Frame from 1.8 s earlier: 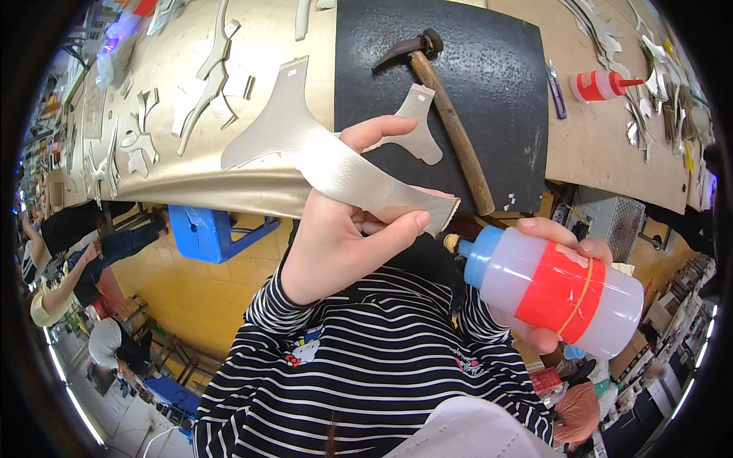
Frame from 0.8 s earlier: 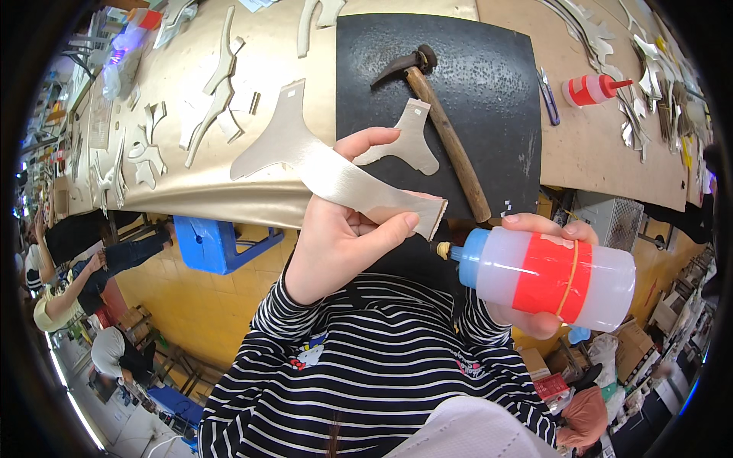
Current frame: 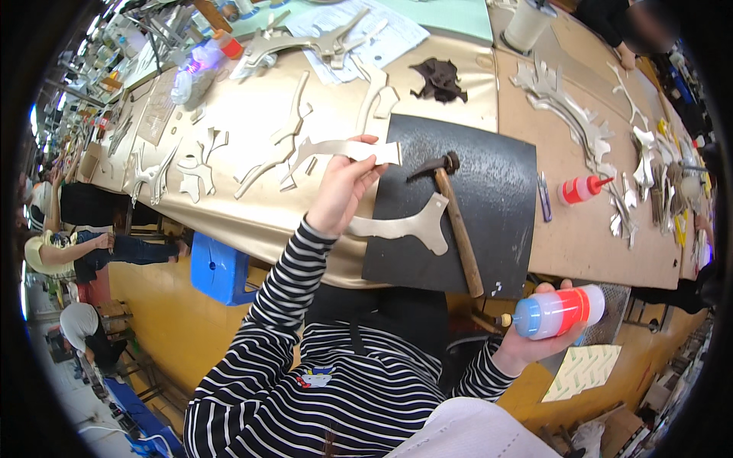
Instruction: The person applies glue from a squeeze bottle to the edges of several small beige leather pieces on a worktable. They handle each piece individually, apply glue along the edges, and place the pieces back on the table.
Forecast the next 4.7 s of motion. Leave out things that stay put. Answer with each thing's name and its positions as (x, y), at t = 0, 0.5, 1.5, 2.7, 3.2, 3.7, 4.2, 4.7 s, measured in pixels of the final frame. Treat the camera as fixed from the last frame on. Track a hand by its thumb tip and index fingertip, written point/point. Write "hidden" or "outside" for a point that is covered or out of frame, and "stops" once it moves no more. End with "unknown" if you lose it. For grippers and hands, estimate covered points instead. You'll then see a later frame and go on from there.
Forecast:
glue squeeze bottle with blue cap: (557, 313) (559, 319) (552, 316) (558, 269) (524, 268) (497, 293) (541, 318) (548, 303)
beige Y-shaped leather piece: (336, 148) (353, 69) (367, 115) stops
beige Y-shaped leather piece: (403, 227) (403, 227) (403, 227) (413, 266) (433, 285) (396, 244) (377, 240) (409, 235)
left hand: (371, 158)/(374, 141) (366, 84)/(360, 76) (367, 137)/(358, 121) (430, 263)/(448, 233) (447, 255)/(464, 242) (444, 243)/(456, 236) (413, 254)/(418, 228) (421, 276)/(428, 255)
right hand: (588, 322)/(570, 283) (583, 328)/(571, 299) (577, 322)/(565, 297) (565, 271)/(539, 230) (542, 283)/(484, 240) (536, 277)/(469, 228) (575, 344)/(558, 284) (582, 317)/(564, 272)

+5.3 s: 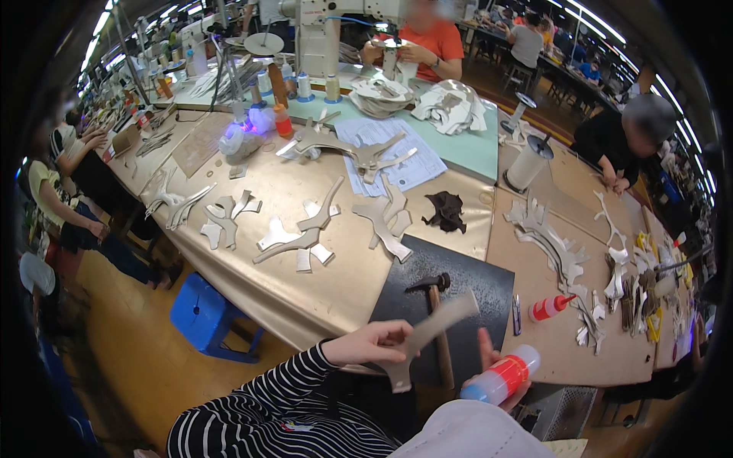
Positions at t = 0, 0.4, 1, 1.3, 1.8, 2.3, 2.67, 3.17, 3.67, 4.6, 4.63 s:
glue squeeze bottle with blue cap: (502, 378) (499, 364) (506, 383) (515, 400) (513, 401) (508, 403) (502, 402) (498, 400) (496, 404) stops
beige Y-shaped leather piece: (421, 334) (456, 339) (374, 304) (374, 328) (366, 328) (381, 331) (373, 340) stops
left hand: (407, 361)/(421, 343) (388, 326)/(426, 313) (412, 324)/(420, 308) (412, 344)/(418, 331) (423, 359)/(399, 328) (425, 358)/(429, 330) (421, 367)/(431, 339) (418, 370)/(431, 342) (418, 369)/(431, 340) (420, 369)/(433, 346) (420, 369)/(433, 346)
right hand: (535, 381)/(503, 352) (524, 374)/(485, 336) (537, 387)/(517, 357) (538, 416)/(536, 381) (531, 418)/(535, 379) (521, 428)/(542, 386) (507, 428)/(542, 390) (493, 430)/(530, 386) (487, 437)/(527, 388) (480, 443)/(519, 387) (479, 443)/(518, 387)

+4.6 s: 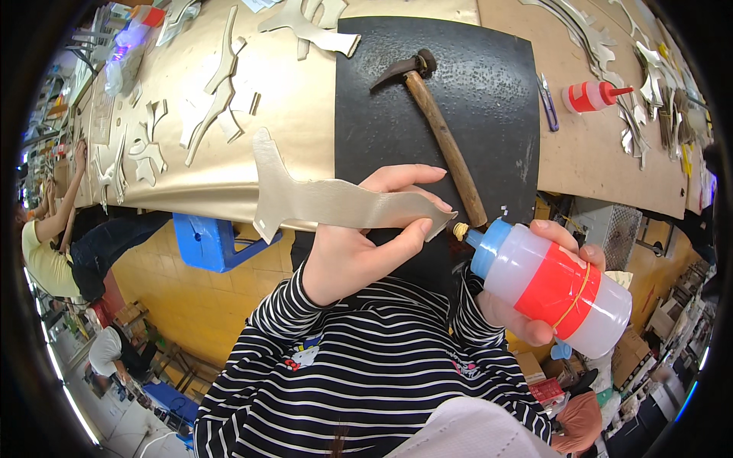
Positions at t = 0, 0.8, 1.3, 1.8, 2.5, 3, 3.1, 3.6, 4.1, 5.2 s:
glue squeeze bottle with blue cap: (550, 285) (544, 282) (536, 282) (528, 285) (525, 285) (530, 284) (533, 282) (550, 272) (586, 225) (583, 171)
beige Y-shaped leather piece: (339, 203) (339, 198) (337, 196) (335, 192) (335, 190) (333, 190) (335, 191) (334, 183) (350, 150) (300, 39)
left hand: (425, 223)/(437, 177) (425, 220)/(436, 185) (422, 219)/(430, 171) (419, 216)/(424, 158) (420, 210)/(425, 156) (417, 211)/(421, 155) (418, 213)/(420, 156) (415, 212)/(415, 155) (404, 170)/(427, 184) (289, 25)/(284, 20)
right hand: (531, 356)/(586, 245) (520, 353)/(583, 242) (498, 352)/(579, 248) (503, 360)/(565, 245) (498, 351)/(565, 249) (501, 348)/(564, 243) (507, 347)/(567, 242) (538, 324)/(603, 237) (621, 239)/(600, 197) (579, 182)/(556, 156)

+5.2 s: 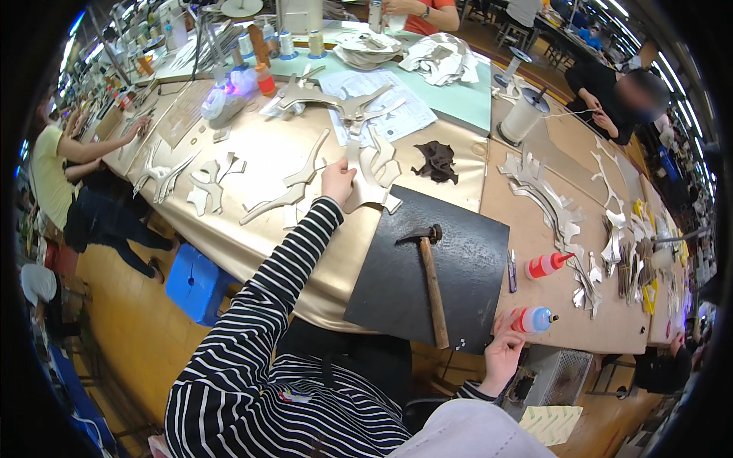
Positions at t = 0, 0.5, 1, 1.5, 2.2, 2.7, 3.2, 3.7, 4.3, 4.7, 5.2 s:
glue squeeze bottle with blue cap: (529, 321) (527, 319) (527, 319) (527, 319) (527, 319) (527, 319) (527, 319) (527, 319) (527, 319) (525, 316) (544, 358)
stack of beige leather pieces: (576, 259) (576, 259) (585, 268) (573, 257) (576, 256) (582, 258) (643, 285) (414, 282) (393, 261) (399, 268) (388, 274)
hammer with wooden handle: (432, 282) (432, 282) (432, 282) (432, 282) (432, 282) (432, 282) (432, 282) (432, 282) (472, 284) stops
left hand: (354, 169)/(352, 163) (347, 177)/(343, 158) (395, 281)/(403, 273) (398, 280)/(403, 275) (398, 280)/(402, 275) (399, 280)/(404, 276) (402, 281)/(408, 277) (403, 284)/(414, 274) (389, 276)/(392, 239) (391, 269)/(401, 243) (351, 248)/(363, 254)
right hand: (526, 330)/(511, 312) (545, 374)/(540, 362) (590, 300)/(590, 298) (575, 274)/(581, 263) (571, 268)/(581, 259) (578, 263)/(587, 261) (639, 280)/(637, 287) (411, 311)/(425, 295) (478, 315)/(494, 294) (534, 323)/(524, 304) (551, 370)/(559, 340)

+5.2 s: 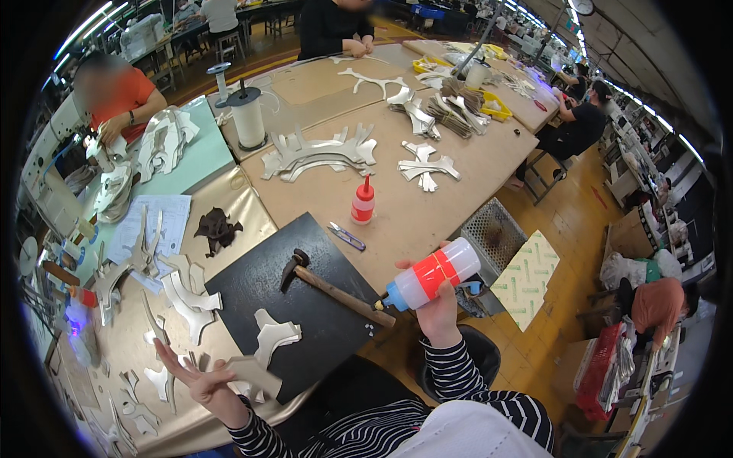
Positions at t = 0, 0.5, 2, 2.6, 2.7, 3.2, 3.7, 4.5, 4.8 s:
glue squeeze bottle with blue cap: (433, 275) (330, 379) (360, 340) (351, 346) (354, 344) (354, 341) (355, 345) (354, 350) (357, 355)
beige Y-shaped leather piece: (235, 369) (274, 384) (286, 343) (286, 344) (287, 345) (288, 346) (284, 347) (280, 350) (277, 351)
left hand: (219, 367)/(226, 364) (259, 357)/(263, 353) (298, 375)/(293, 360) (296, 375)/(291, 363) (297, 376)/(292, 364) (297, 377)/(292, 363) (294, 377)/(289, 365) (289, 375)/(282, 355) (287, 374)/(280, 353)
right hand: (447, 279)/(433, 244) (340, 374)/(295, 363) (367, 367)/(397, 279) (389, 382)/(363, 289) (393, 383)/(365, 290) (390, 385)/(364, 292) (390, 389)/(365, 296) stops

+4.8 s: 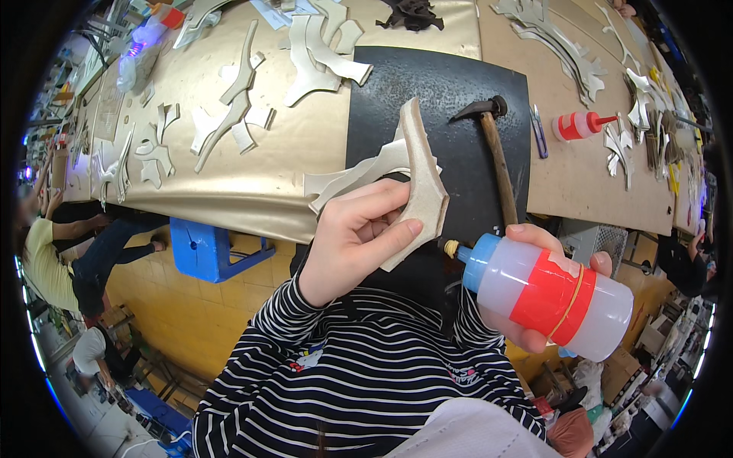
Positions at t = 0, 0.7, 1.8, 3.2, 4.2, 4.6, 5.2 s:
glue squeeze bottle with blue cap: (546, 294) (539, 300) (540, 279) (546, 257) (557, 266) (556, 254) (543, 257)
beige Y-shaped leather piece: (426, 191) (429, 195) (426, 190) (386, 217) (466, 45) (469, 57) (469, 57)
left hand: (416, 229)/(425, 195) (418, 232)/(430, 197) (414, 230)/(422, 201) (383, 202)/(390, 198) (466, 52)/(460, 45) (396, 146)/(388, 118) (370, 178)/(349, 185)
right hand: (525, 353)/(592, 246) (523, 352)/(591, 250) (534, 337)/(593, 230) (584, 278)/(553, 208) (593, 280)/(569, 231) (588, 271)/(567, 223) (575, 276)/(555, 219)

